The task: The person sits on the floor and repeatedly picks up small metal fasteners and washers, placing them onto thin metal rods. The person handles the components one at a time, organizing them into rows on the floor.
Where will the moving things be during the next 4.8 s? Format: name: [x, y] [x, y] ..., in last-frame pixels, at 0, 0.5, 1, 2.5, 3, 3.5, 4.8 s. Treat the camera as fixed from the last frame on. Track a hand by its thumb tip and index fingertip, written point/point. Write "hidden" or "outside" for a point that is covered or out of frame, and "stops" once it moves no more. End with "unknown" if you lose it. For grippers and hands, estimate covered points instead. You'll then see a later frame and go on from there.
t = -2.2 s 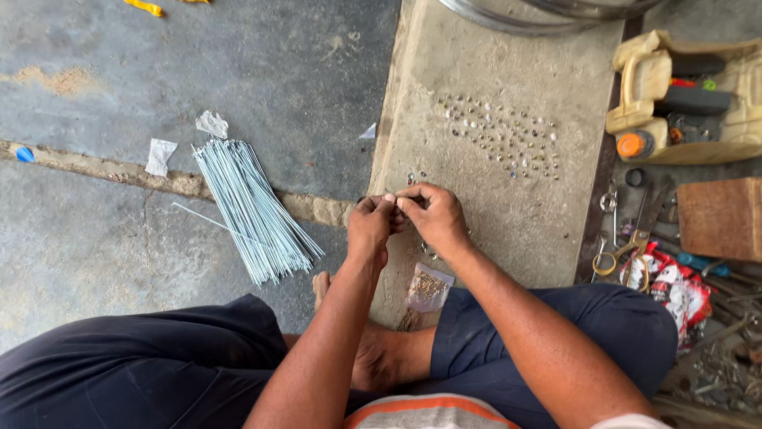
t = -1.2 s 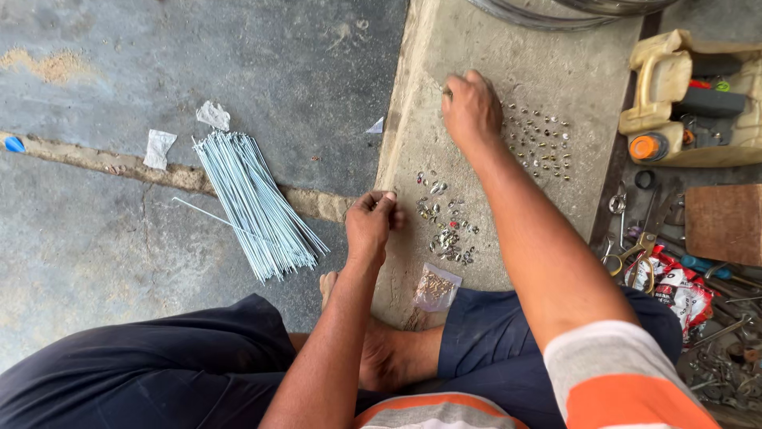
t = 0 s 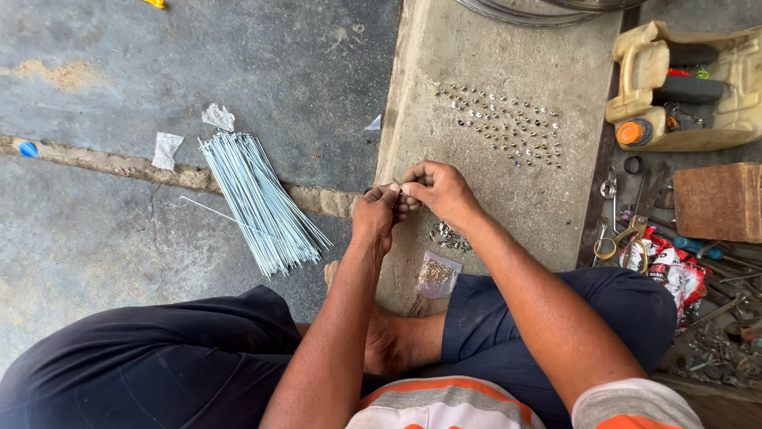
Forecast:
spoke nipple with washer: [400, 189] [401, 193] [441, 102] hidden hidden hidden hidden
spoke nipple with washer: hidden hidden hidden [412, 201] [454, 105] hidden hidden
left hand: [394, 185]/[400, 189] [395, 187]/[402, 191] [386, 190]/[390, 187] [405, 200]/[412, 204] [404, 191]/[407, 192] [401, 191]/[403, 189] [414, 201]/[415, 197]
right hand: [406, 188]/[404, 183] [408, 192]/[410, 187] [441, 113]/[447, 107] [420, 203]/[420, 198] [455, 117]/[460, 111] [424, 169]/[423, 163] [430, 204]/[426, 199]

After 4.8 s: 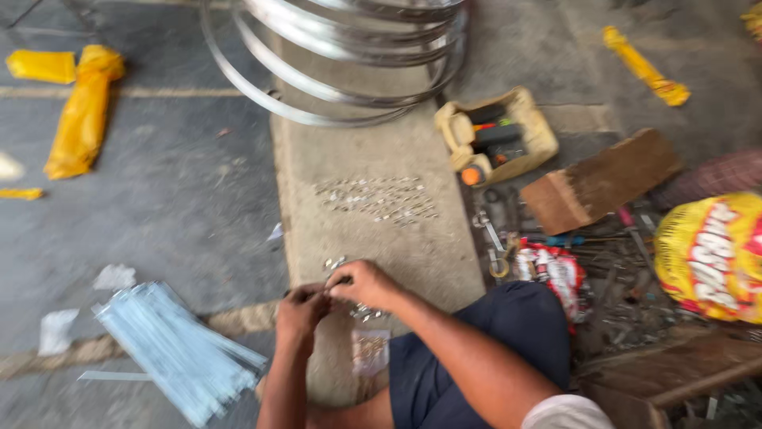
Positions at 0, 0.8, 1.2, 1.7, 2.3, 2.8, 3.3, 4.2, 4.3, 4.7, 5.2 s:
handful of brass spoke nipples: [316, 300] [307, 296] [298, 293] [301, 295] [306, 297] [308, 295] [312, 292] [310, 296] [311, 293] [310, 296] [311, 289]
spoke nipple with washer: [326, 288] [330, 217] hidden hidden hidden hidden hidden hidden hidden hidden hidden
spoke nipple with washer: hidden hidden hidden [313, 272] [306, 282] [347, 215] hidden hidden hidden hidden hidden
spoke nipple with washer: hidden hidden hidden hidden hidden hidden [335, 253] [314, 279] [313, 278] [347, 247] hidden
left hand: [323, 295]/[324, 290] [306, 283]/[306, 283] [300, 282]/[303, 279] [298, 278]/[303, 281] [299, 279]/[308, 284] [301, 286]/[305, 280] [311, 277]/[316, 277] [312, 273]/[318, 282] [310, 275]/[318, 284] [310, 276]/[318, 285] [306, 281]/[306, 278]
right hand: [334, 293]/[330, 289] [330, 222]/[331, 217] [323, 247]/[319, 242] [317, 269]/[316, 263] [311, 284]/[309, 279] [347, 220]/[348, 217] [338, 258]/[338, 248] [319, 281]/[316, 276] [319, 283]/[318, 275] [349, 248]/[349, 245] [347, 237]/[347, 233]

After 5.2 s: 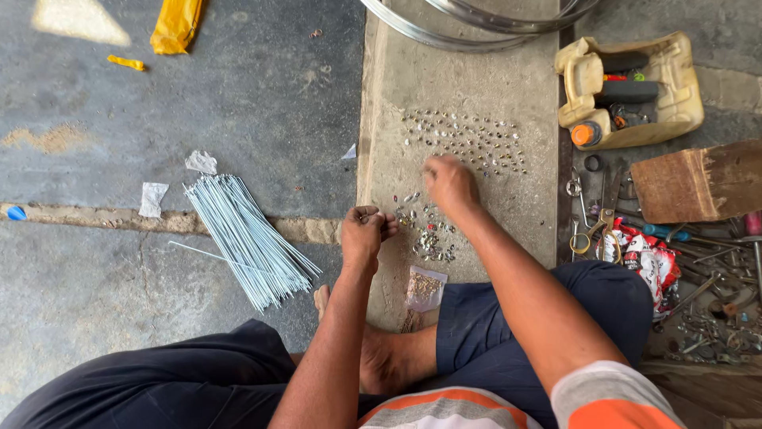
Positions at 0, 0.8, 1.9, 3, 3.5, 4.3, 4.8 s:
spoke nipple with washer: hidden [390, 210] [452, 162] hidden hidden hidden hidden
spoke nipple with washer: hidden hidden hidden [387, 213] [419, 170] hidden hidden
right hand: [428, 178]/[430, 174] [394, 209]/[392, 207] [450, 167]/[454, 165] [391, 210]/[389, 208] [414, 174]/[414, 171] [403, 207]/[409, 198] [392, 211]/[390, 205]

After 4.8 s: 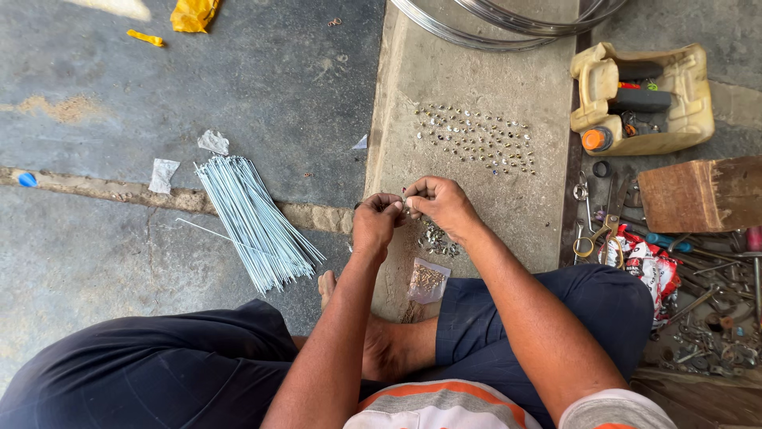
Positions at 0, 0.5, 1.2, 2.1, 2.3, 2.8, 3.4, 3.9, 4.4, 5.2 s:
spoke nipple with washer: hidden hidden hidden [400, 207] [399, 207] [444, 164] hidden hidden hidden hidden
spoke nipple with washer: hidden hidden hidden hidden hidden hidden hidden [396, 200] [393, 199] [418, 106]
left hand: [397, 204]/[399, 203] [399, 207]/[399, 199] [388, 203]/[391, 205] [395, 204]/[389, 199] [396, 206]/[391, 200] [379, 212]/[385, 203] [381, 205]/[382, 202] [390, 200]/[395, 203] [388, 200]/[394, 203] [382, 205]/[386, 200]
right hand: [409, 201]/[407, 196] [407, 211]/[408, 205] [428, 170]/[431, 166] [404, 204]/[402, 200] [404, 207]/[402, 203] [438, 166]/[441, 163] [409, 199]/[410, 191] [401, 197]/[399, 195] [398, 198]/[400, 195] [419, 116]/[423, 111]

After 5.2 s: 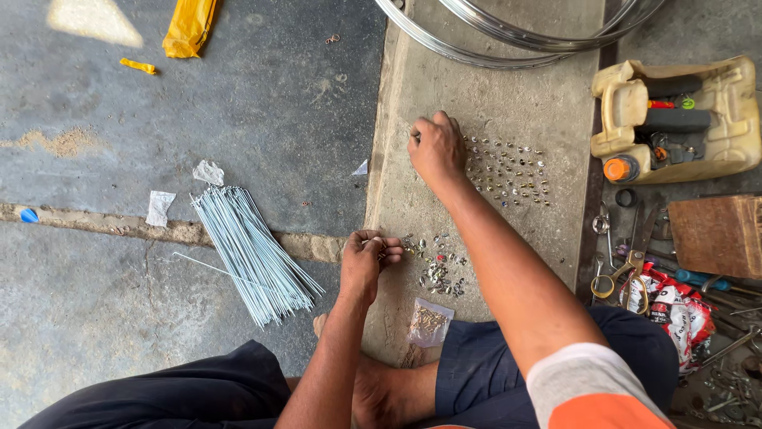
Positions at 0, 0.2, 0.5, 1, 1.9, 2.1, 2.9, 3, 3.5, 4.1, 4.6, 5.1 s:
spoke nipple with washer: hidden hidden hidden hidden [389, 239] [389, 240] [394, 243] [396, 243] [411, 140] hidden hidden hidden
spoke nipple with washer: hidden hidden hidden hidden hidden hidden hidden hidden hidden hidden [412, 235] [395, 243]
left hand: [376, 239]/[381, 233] [379, 235]/[381, 237] [379, 234]/[382, 232] [386, 239]/[386, 233] [387, 240]/[384, 232] [387, 239]/[384, 231] [391, 240]/[389, 231] [389, 240]/[390, 231] [369, 240]/[371, 235] [378, 235]/[376, 234] [398, 238]/[400, 243] [390, 237]/[398, 243]
right hand: [414, 144]/[418, 139] [414, 143]/[419, 131] [419, 208]/[417, 201] [416, 237]/[413, 236] [414, 245]/[412, 238] [411, 242]/[414, 238] [397, 243]/[397, 239] [400, 242]/[401, 238] [414, 151]/[414, 144] [412, 248]/[415, 239] [414, 237]/[412, 228] [402, 246]/[403, 240]

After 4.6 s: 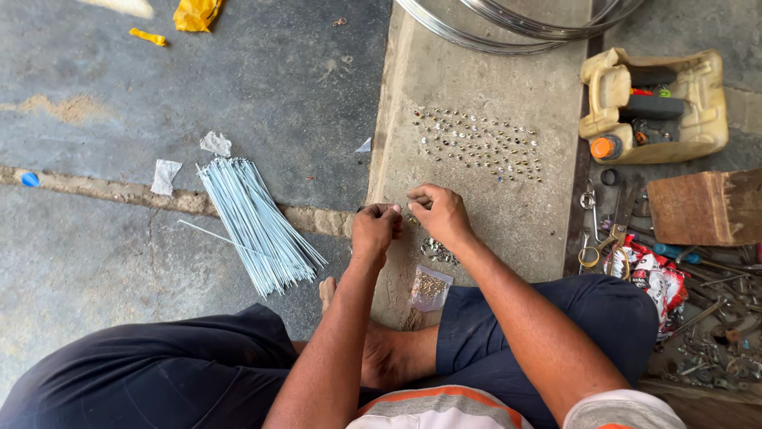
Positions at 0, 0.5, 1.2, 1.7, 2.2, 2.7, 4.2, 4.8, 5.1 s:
spoke nipple with washer: [410, 201] [394, 210] [415, 134] hidden hidden hidden hidden hidden hidden
spoke nipple with washer: hidden hidden hidden hidden [391, 204] [411, 165] hidden hidden hidden
spoke nipple with washer: hidden hidden hidden hidden hidden hidden [400, 208] [403, 192] [412, 118]
left hand: [396, 205]/[398, 211] [388, 205]/[396, 211] [376, 206]/[376, 204] [386, 202]/[386, 208] [386, 202]/[389, 210] [379, 207]/[391, 203] [394, 206]/[397, 210] [387, 210]/[396, 207] [383, 212]/[389, 205]
right hand: [412, 204]/[410, 195] [400, 211]/[401, 206] [414, 151]/[416, 143] [409, 196]/[411, 191] [396, 207]/[396, 203] [408, 168]/[411, 164] [408, 209]/[406, 205] [407, 190]/[407, 186] [410, 125]/[413, 120]

